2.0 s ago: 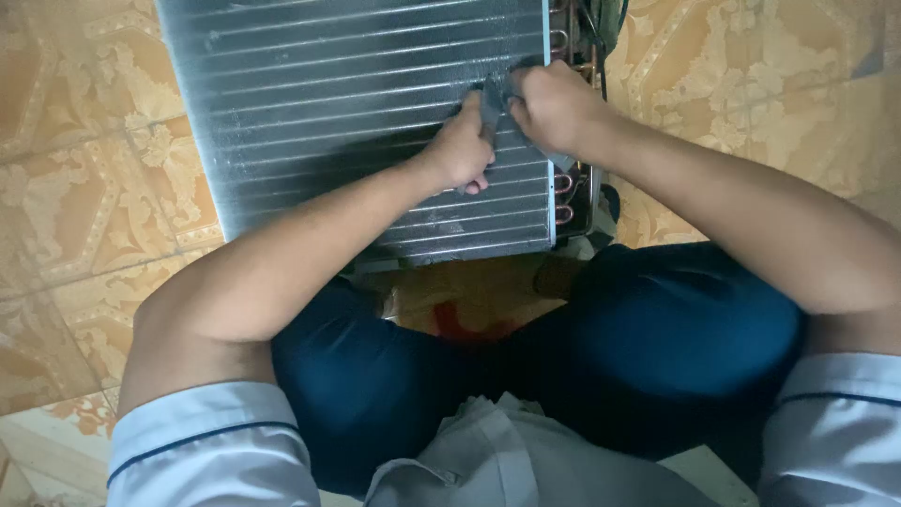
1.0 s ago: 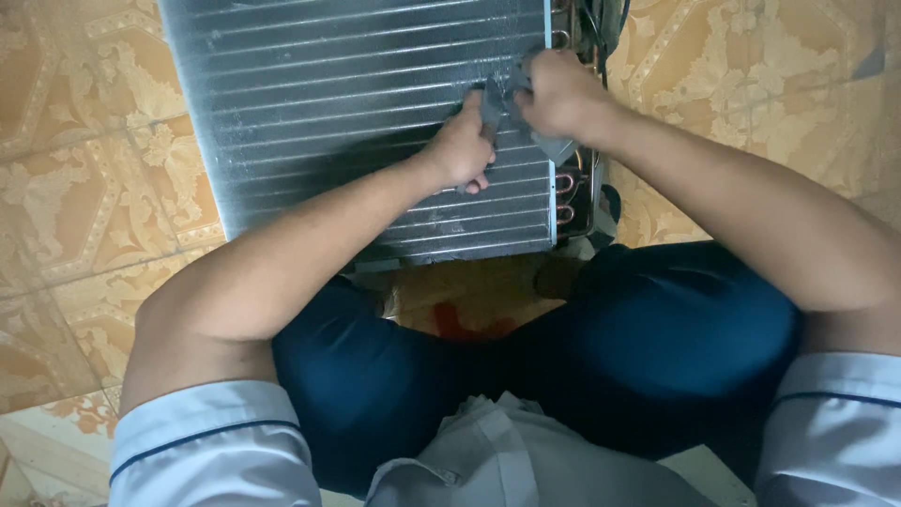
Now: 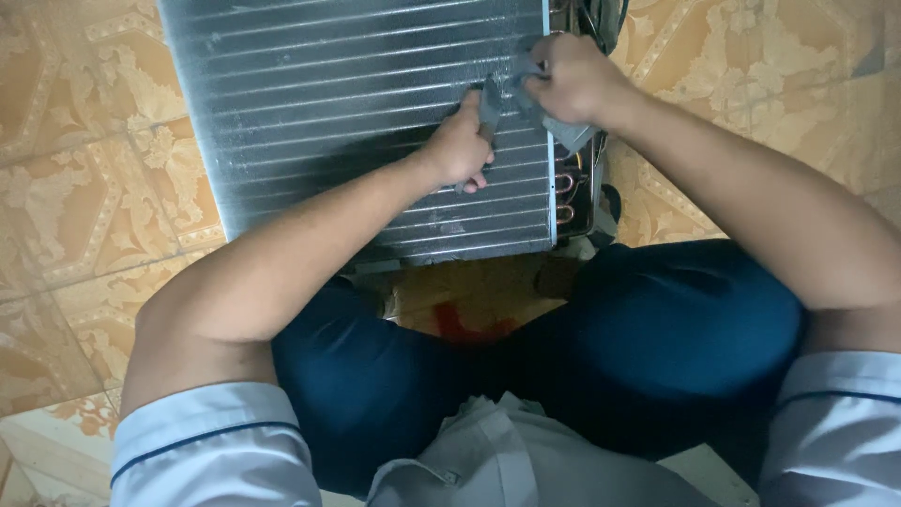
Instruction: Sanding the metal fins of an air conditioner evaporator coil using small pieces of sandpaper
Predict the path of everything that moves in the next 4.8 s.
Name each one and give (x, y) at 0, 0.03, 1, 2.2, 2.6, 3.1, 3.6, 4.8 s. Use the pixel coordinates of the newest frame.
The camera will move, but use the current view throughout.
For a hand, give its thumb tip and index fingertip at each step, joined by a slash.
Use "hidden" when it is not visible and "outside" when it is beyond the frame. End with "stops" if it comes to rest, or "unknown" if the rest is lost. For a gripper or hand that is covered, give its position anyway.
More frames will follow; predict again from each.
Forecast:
left hand: (478, 137)/(489, 100) (481, 135)/(488, 98) (483, 123)/(487, 90) (482, 120)/(483, 93) (482, 127)/(482, 93) (488, 138)/(490, 97) (501, 131)/(491, 107) (492, 140)/(478, 87)
right hand: (537, 87)/(540, 56) (536, 85)/(540, 58) (531, 87)/(530, 77) (530, 89)/(528, 76) (531, 96)/(529, 80) (533, 94)/(531, 86) stops

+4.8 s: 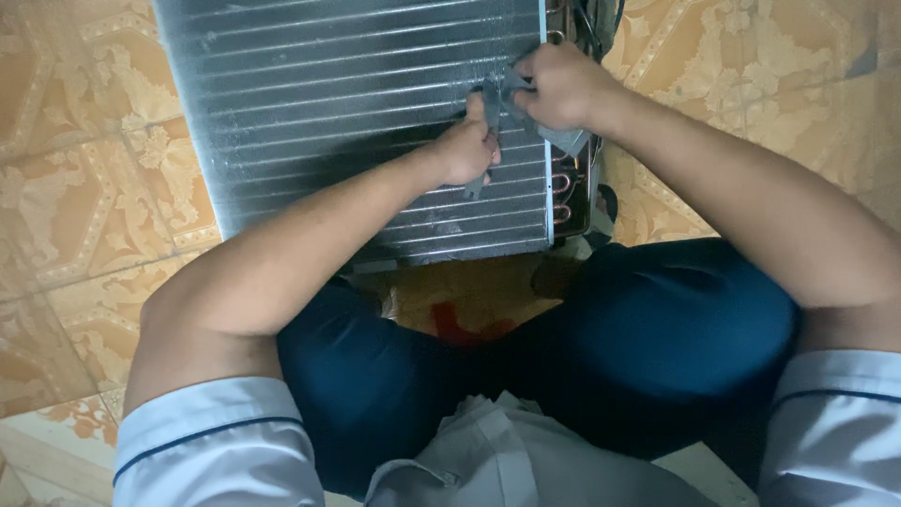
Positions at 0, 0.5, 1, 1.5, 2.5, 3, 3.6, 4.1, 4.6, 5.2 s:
left hand: (491, 141)/(476, 88) (494, 136)/(479, 91) (489, 132)/(484, 99) (490, 131)/(487, 105) (494, 129)/(494, 103) (493, 127)/(500, 117) (472, 123)/(485, 109) (474, 117)/(479, 101) (477, 121)/(489, 123) (479, 118)/(493, 111)
right hand: (528, 98)/(529, 94) (526, 99)/(528, 102) (525, 103)/(518, 103) (518, 102)/(523, 115) (528, 102)/(534, 113) (528, 91)/(535, 103) (520, 92)/(523, 68) (519, 93)/(523, 97) (520, 98)/(517, 99) (512, 94)/(510, 96)

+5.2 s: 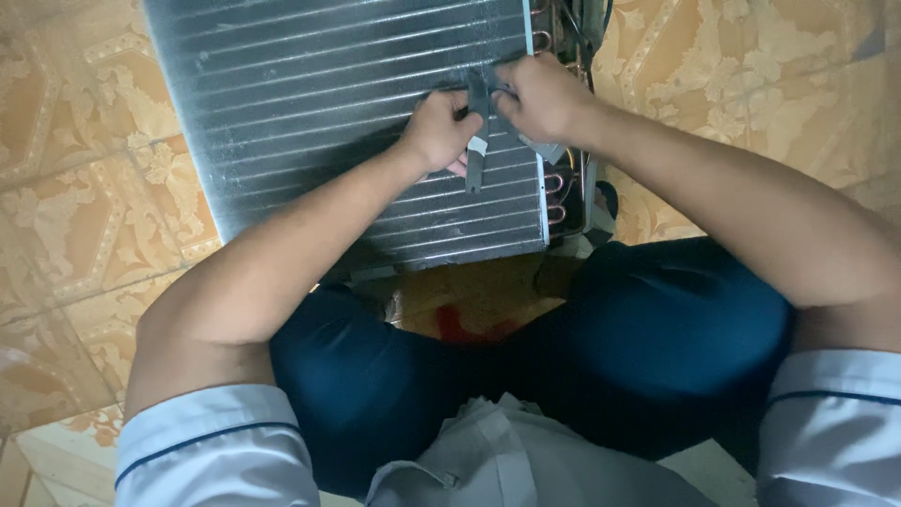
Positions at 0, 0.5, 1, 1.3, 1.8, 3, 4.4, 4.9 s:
left hand: (474, 122)/(488, 114) (474, 123)/(484, 114) (474, 121)/(482, 108) (466, 108)/(480, 102) (468, 114)/(481, 96) (466, 112)/(479, 99) (468, 120)/(477, 104) (475, 116)/(481, 106)
right hand: (506, 98)/(504, 99) (515, 78)/(509, 79) (513, 86)/(510, 85) (511, 84)/(513, 94) (510, 81)/(518, 88) (514, 80)/(517, 81) (518, 87)/(512, 89) (513, 89)/(515, 90)

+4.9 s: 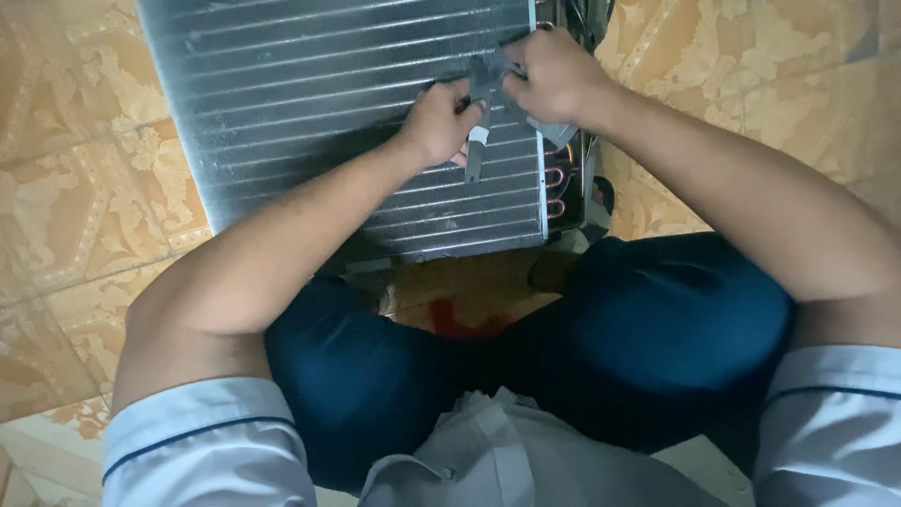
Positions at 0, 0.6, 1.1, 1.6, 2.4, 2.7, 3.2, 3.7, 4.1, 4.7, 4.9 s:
left hand: (477, 108)/(484, 98) (477, 113)/(488, 109) (480, 114)/(489, 98) (478, 112)/(487, 111) (466, 106)/(482, 97) (466, 112)/(482, 107) (470, 119)/(482, 115) (471, 125)/(488, 116) (478, 128)/(491, 122) stops
right hand: (517, 82)/(518, 82) (511, 94)/(516, 93) (509, 85)/(516, 88) (509, 89)/(502, 88) (516, 68)/(518, 72) (525, 83)/(509, 69) (522, 83)/(521, 84) (521, 91)/(514, 79) (518, 97)/(515, 96) (519, 102)/(514, 107) (517, 103)/(523, 111)

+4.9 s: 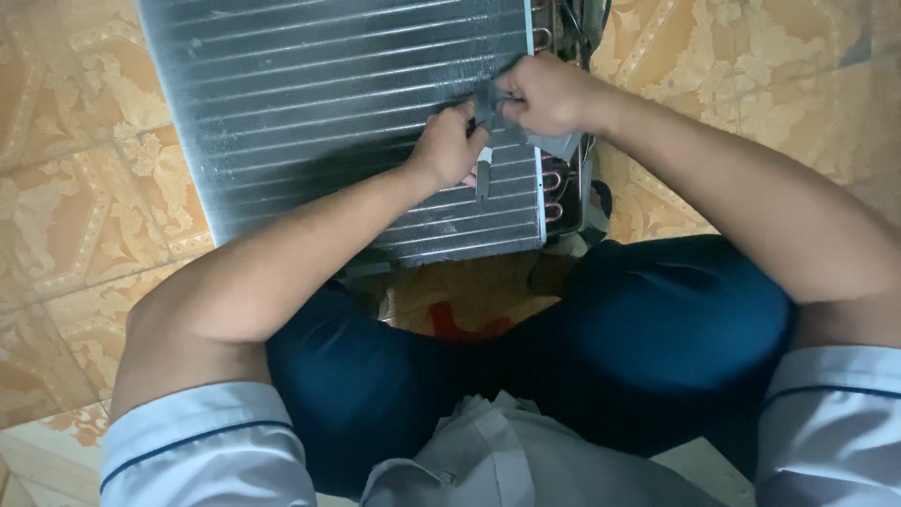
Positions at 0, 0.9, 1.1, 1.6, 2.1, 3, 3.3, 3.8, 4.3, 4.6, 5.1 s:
left hand: (479, 136)/(487, 122) (482, 132)/(493, 121) (479, 134)/(488, 122) (484, 131)/(490, 116) (483, 130)/(470, 119) (478, 135)/(482, 142) (480, 135)/(483, 139) (481, 130)/(481, 150) (469, 127)/(472, 138) (471, 129)/(473, 143) (476, 123)/(480, 134)
right hand: (516, 109)/(522, 116) (522, 97)/(516, 102) (519, 93)/(526, 105) (521, 92)/(532, 102) (519, 93)/(534, 106) (518, 98)/(517, 108) (517, 99)/(523, 103) (516, 106)/(519, 113) (514, 87)/(512, 88) stops

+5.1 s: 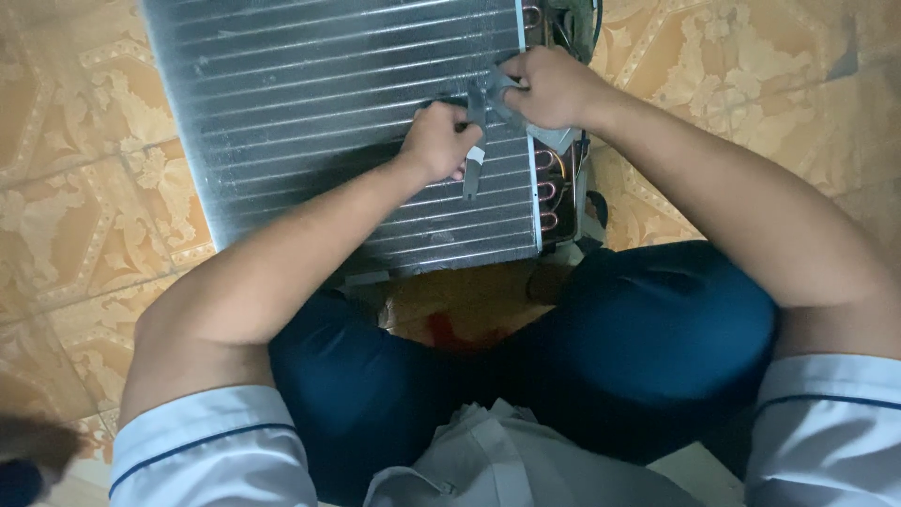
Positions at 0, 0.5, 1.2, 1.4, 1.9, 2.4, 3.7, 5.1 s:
left hand: (472, 131)/(477, 143) (470, 133)/(474, 146) (465, 130)/(475, 146) (472, 130)/(478, 143) (474, 129)/(477, 144) (475, 138)/(477, 133) (474, 137)/(470, 125) (473, 149)/(475, 158)
right hand: (516, 96)/(508, 93) (515, 94)/(509, 82) (516, 100)/(514, 106) stops

